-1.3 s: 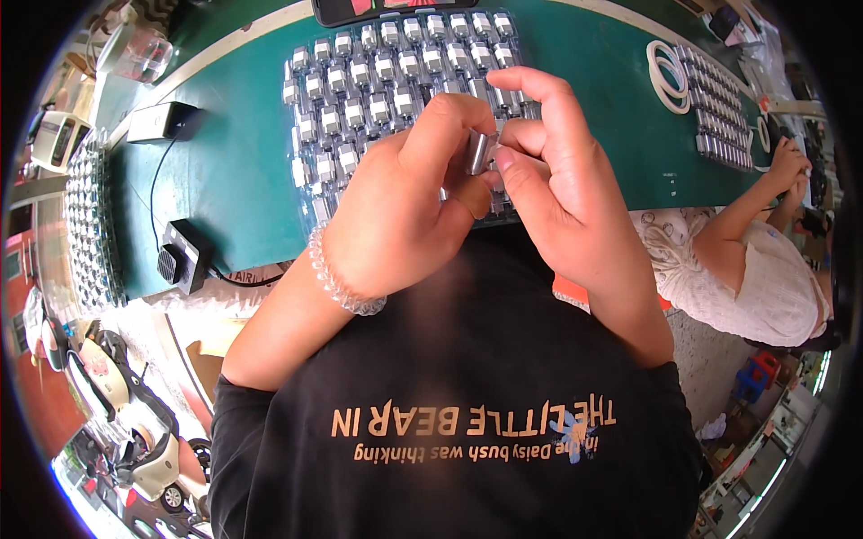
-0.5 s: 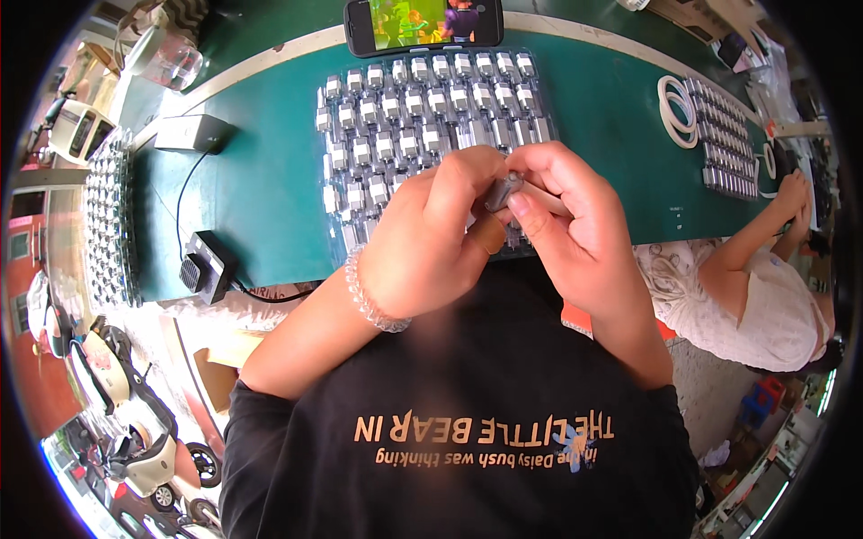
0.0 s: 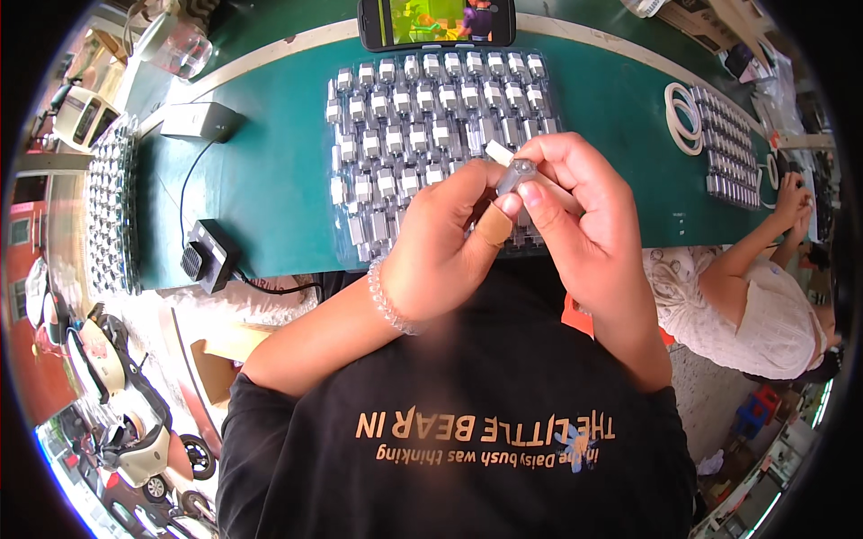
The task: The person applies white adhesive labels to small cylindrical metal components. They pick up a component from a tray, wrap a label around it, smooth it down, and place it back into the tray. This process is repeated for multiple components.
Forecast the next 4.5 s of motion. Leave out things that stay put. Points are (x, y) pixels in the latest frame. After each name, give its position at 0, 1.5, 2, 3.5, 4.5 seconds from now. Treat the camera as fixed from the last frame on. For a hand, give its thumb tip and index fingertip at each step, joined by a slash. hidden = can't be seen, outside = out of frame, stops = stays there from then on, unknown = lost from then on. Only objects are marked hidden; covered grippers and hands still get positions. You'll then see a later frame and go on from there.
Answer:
white tape roll: (537, 179) (531, 173) (529, 171) (528, 156) (518, 150)
small cylindrical metal motor: (514, 178) (506, 167) (510, 167) (501, 163) (487, 147)
left hand: (517, 201)/(511, 200) (514, 187)/(496, 185) (517, 192)/(502, 189) (482, 159)/(513, 188) (471, 151)/(496, 169)
right hand: (526, 185)/(519, 164) (531, 174)/(534, 99) (532, 177)/(534, 107) (522, 173)/(493, 143) (508, 162)/(486, 131)

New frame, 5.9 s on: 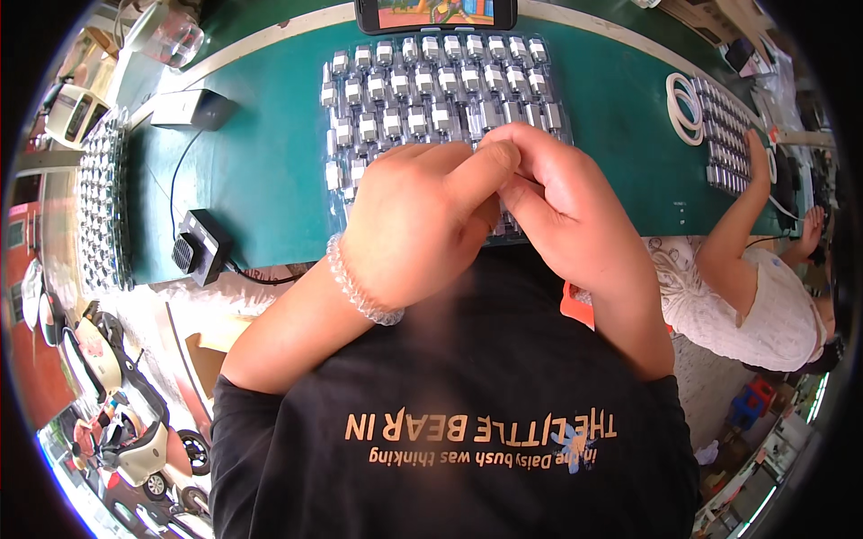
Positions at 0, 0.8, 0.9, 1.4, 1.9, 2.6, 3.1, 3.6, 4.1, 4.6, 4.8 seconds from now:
white tape roll: hidden (530, 192) (530, 191) (533, 203) (541, 195) (543, 180) (543, 183) (519, 179) (544, 186) (551, 168) (549, 160)
small cylindrical metal motor: hidden (487, 197) (485, 195) (488, 210) (495, 208) (492, 179) (484, 193) (495, 205) (496, 202) (493, 180) (492, 172)
left hand: (474, 194)/(501, 162) (491, 217)/(490, 180) (492, 220)/(487, 182) (488, 238)/(491, 196) (493, 213)/(510, 181) (500, 206)/(494, 165) (487, 223)/(477, 171) (495, 233)/(495, 186) (505, 230)/(507, 174) (494, 189)/(523, 147) (503, 182)/(521, 140)
right hand: (494, 174)/(489, 163) (517, 188)/(506, 173) (516, 188)/(506, 178) (504, 206)/(503, 187) (509, 192)/(503, 178) (528, 179)/(523, 165) (524, 181)/(518, 170) (513, 184)/(501, 181) (517, 192)/(498, 179) (512, 177)/(508, 165) (505, 163)/(512, 153)

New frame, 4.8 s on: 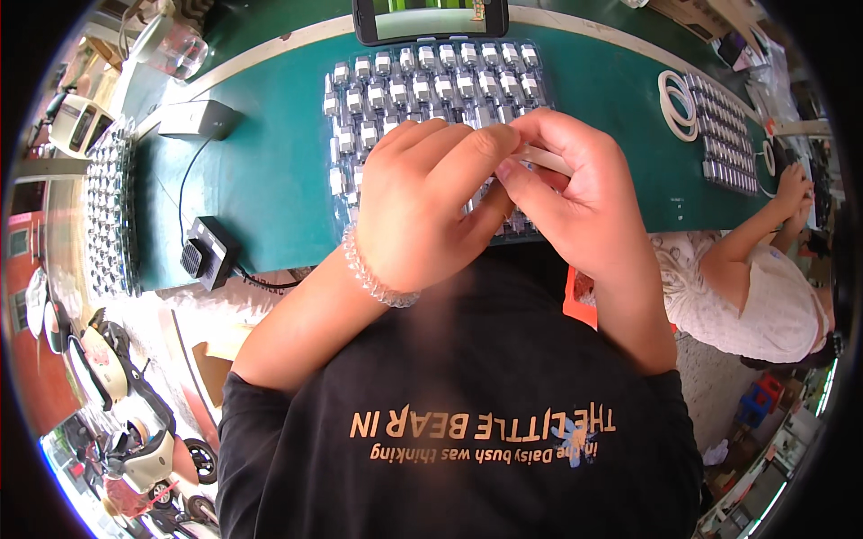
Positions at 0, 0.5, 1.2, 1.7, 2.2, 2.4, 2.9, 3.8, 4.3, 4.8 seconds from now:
white tape roll: (539, 159) (530, 157) (548, 168) (549, 158) (553, 155) (552, 155) (561, 166) (556, 166) (546, 162) (543, 159)
small cylindrical metal motor: (486, 172) (483, 155) (487, 177) (494, 156) (494, 140) (494, 137) (492, 161) (504, 150) (506, 162) (506, 168)
left hand: (497, 182)/(512, 141) (490, 170)/(492, 130) (494, 209)/(477, 153) (490, 190)/(480, 133) (496, 172)/(476, 133) (498, 165)/(483, 135) (482, 174)/(503, 143) (498, 173)/(491, 151) (508, 195)/(498, 165) (497, 187)/(499, 163)
right hand: (497, 163)/(504, 153) (511, 158)/(506, 144) (525, 163)/(524, 163) (522, 153)/(524, 147) (517, 148)/(516, 141) (519, 148)/(514, 140) (529, 161)/(525, 159) (532, 158)/(539, 159) (531, 166)/(537, 157) (531, 172)/(521, 159)

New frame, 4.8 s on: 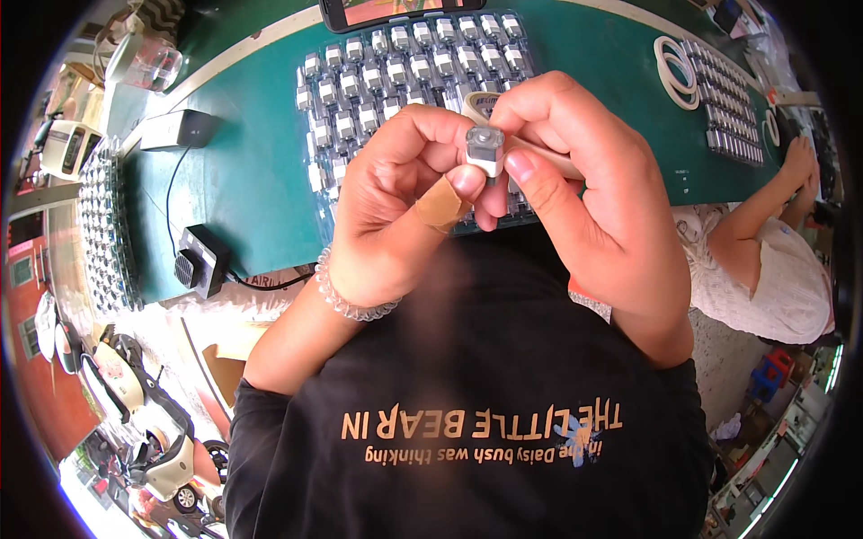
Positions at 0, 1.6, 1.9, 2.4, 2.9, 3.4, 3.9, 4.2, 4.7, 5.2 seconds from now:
white tape roll: (526, 137) (538, 169) (536, 169) (536, 166) (535, 163) (535, 168) (551, 120) (523, 144) (596, 123) (609, 132)
small cylindrical metal motor: (484, 151) (489, 163) (489, 163) (485, 166) (473, 166) (472, 160) (480, 180) (488, 203) (333, 102) (400, 94)
left hand: (475, 172)/(476, 146) (490, 195)/(491, 170) (490, 191)/(487, 148) (481, 184)/(484, 152) (479, 190)/(480, 147) (482, 181)/(481, 153) (551, 296)/(565, 260) (489, 231)/(473, 157) (348, 108)/(349, 87) (445, 104)/(443, 92)
right hand: (512, 152)/(500, 139) (521, 171)/(531, 161) (519, 167)/(526, 164) (509, 172)/(525, 175) (508, 160)/(523, 164) (510, 165)/(514, 167) (524, 123)/(523, 131) (501, 208)/(499, 131) (610, 128)/(606, 118) (631, 137)/(621, 131)

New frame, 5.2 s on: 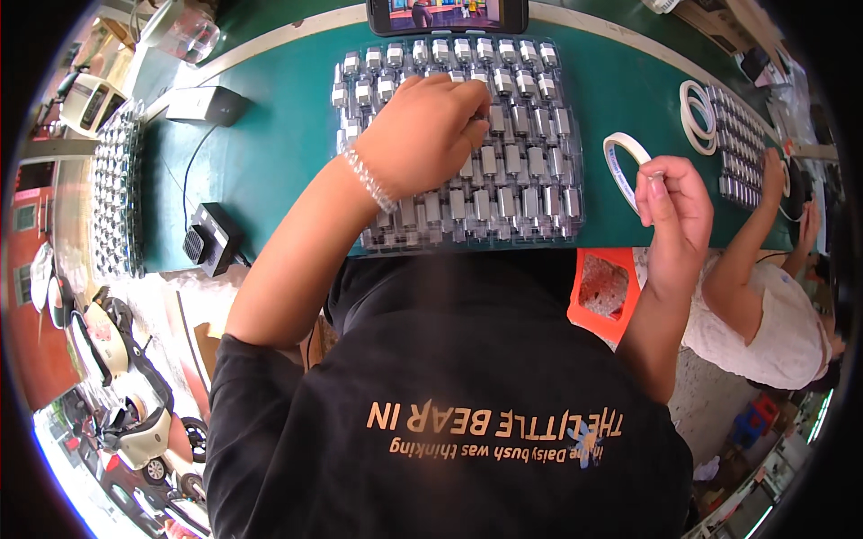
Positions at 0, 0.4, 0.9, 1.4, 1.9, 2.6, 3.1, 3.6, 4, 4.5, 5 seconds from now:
white tape roll: (628, 171) (620, 177) (626, 165) (614, 160) (550, 166) (549, 204) (554, 210) (560, 197) (554, 174) (531, 159) (531, 161)
small cylindrical metal motor: (438, 109) (473, 113) (474, 121) stops
small cylindrical metal motor: (467, 166) (467, 166) (466, 168) (473, 149) (502, 158) (505, 197) (509, 208) (514, 200) (529, 166) (510, 162) (517, 169)
left hand: (477, 122)/(476, 110) (472, 121)/(473, 108) (460, 182)/(471, 153) (466, 158)/(484, 128) (499, 190)/(510, 135) (498, 216)/(515, 171) (497, 228)/(518, 181) (518, 207)/(530, 165) (521, 196)/(510, 161) (498, 178)/(516, 183) (494, 160)/(525, 193)
right hand: (649, 179)/(640, 172) (641, 181)/(634, 176) (659, 174)/(644, 168) (656, 183)/(633, 171) (580, 187)/(549, 138) (544, 195)/(544, 107) (534, 199)/(537, 122) (521, 191)/(525, 165) (529, 179)/(532, 162) (535, 177)/(521, 163) (541, 178)/(520, 166)

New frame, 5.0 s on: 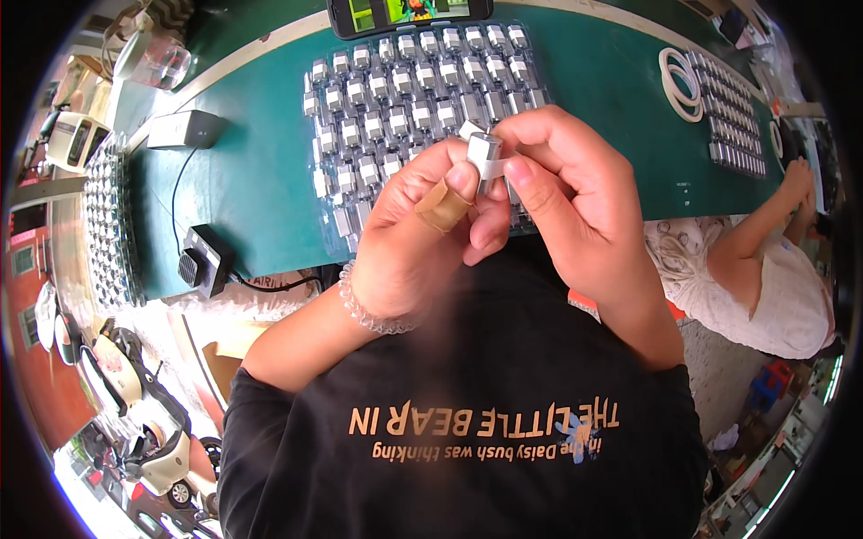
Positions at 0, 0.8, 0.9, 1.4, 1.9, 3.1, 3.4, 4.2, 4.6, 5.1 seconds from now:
white tape roll: (499, 147) (507, 168) (507, 170) (512, 180) (519, 190) (495, 183) (515, 180) (525, 175) (535, 180) (521, 181)
small cylindrical metal motor: (483, 158) (500, 173) (489, 174) (477, 186) (466, 197) (475, 205) (475, 201) (474, 191) (470, 182) (470, 192)
left hand: (458, 151)/(498, 181) (469, 220)/(451, 198) (467, 219)/(449, 171) (470, 197)/(489, 160) (469, 219)/(466, 174) (474, 221)/(477, 186) (466, 199)/(486, 168) (483, 209)/(466, 174) (481, 205)/(464, 169) (475, 228)/(459, 184)
right hand: (511, 163)/(489, 154) (505, 180)/(486, 153) (495, 182)/(478, 157) (476, 180)/(471, 170) (490, 186)/(477, 179) (494, 202)/(485, 194) (492, 186)/(494, 171) (516, 179)/(516, 177) (517, 177)/(520, 177) (501, 180)/(508, 181)

